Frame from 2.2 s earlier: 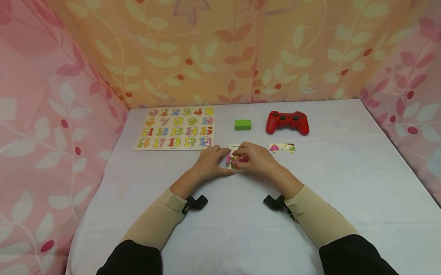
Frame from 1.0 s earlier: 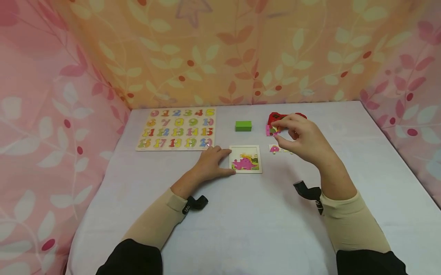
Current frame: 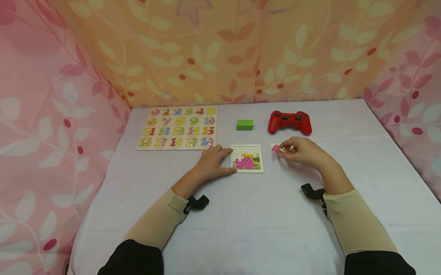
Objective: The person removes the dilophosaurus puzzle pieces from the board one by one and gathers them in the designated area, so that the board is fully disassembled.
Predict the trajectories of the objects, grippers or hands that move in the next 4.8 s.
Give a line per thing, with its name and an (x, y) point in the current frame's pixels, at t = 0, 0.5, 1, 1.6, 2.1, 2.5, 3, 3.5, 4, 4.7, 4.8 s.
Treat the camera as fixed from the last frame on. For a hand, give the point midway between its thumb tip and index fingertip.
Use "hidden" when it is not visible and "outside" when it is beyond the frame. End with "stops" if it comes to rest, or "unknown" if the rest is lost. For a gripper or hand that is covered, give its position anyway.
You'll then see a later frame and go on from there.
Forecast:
right hand: (282, 153) (279, 156) (279, 157) (282, 153) (299, 135) (305, 130) (279, 131) (242, 149) (244, 158) stops

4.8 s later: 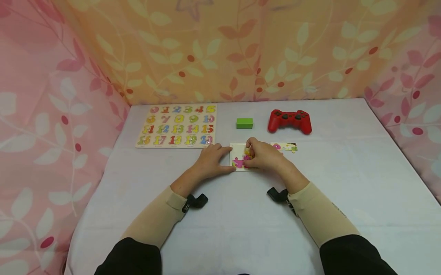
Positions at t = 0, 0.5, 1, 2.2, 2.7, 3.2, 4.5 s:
pink and yellow dinosaur back puzzle piece: (248, 154) (252, 145) (275, 132) (302, 138) (291, 147) (284, 152) (284, 155)
right hand: (245, 156) (250, 148) (273, 134) (298, 139) (287, 150) (282, 153) (287, 133)

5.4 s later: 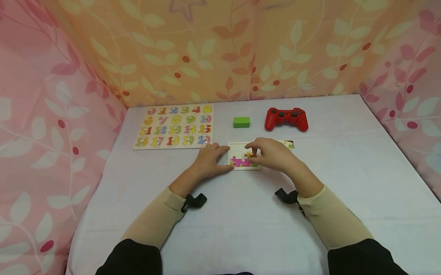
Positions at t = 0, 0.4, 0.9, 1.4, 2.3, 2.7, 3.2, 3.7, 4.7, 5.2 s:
yellow and green puzzle piece: (251, 154) (250, 156) (251, 153) (253, 146) (288, 128) (298, 127) (293, 144) (289, 150) (288, 152) (291, 153)
right hand: (248, 155) (247, 157) (247, 157) (249, 148) (283, 131) (293, 131) (290, 146) (286, 152) (287, 149) (293, 131)

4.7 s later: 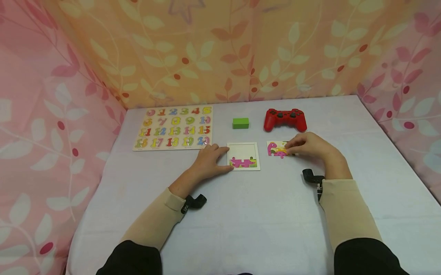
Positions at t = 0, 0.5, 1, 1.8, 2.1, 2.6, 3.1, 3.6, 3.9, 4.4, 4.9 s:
right hand: (286, 150) (292, 132) (289, 127) (245, 144) (232, 154) (233, 164) (233, 163) (235, 161) (235, 162) (234, 165) (232, 166)

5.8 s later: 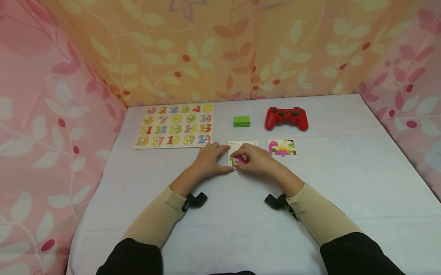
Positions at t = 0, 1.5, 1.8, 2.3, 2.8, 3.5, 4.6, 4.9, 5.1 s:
green and pink corner puzzle piece: (238, 160) (244, 153) (246, 154) (253, 144) (270, 137) (278, 153) (274, 158) stops
right hand: (234, 163) (239, 155) (242, 154) (249, 145) (267, 138) (278, 153) (274, 159) stops

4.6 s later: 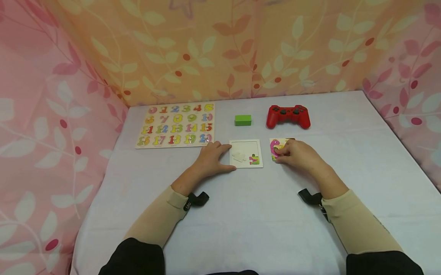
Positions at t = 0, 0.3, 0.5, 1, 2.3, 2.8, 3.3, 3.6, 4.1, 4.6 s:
pink dinosaur belly puzzle piece: hidden hidden hidden hidden hidden hidden hidden (242, 155) (244, 152) (249, 142)
right hand: (276, 158) (276, 159) (279, 156) (294, 138) (248, 154) (239, 159) (237, 159) (238, 158) (242, 154) (249, 143)

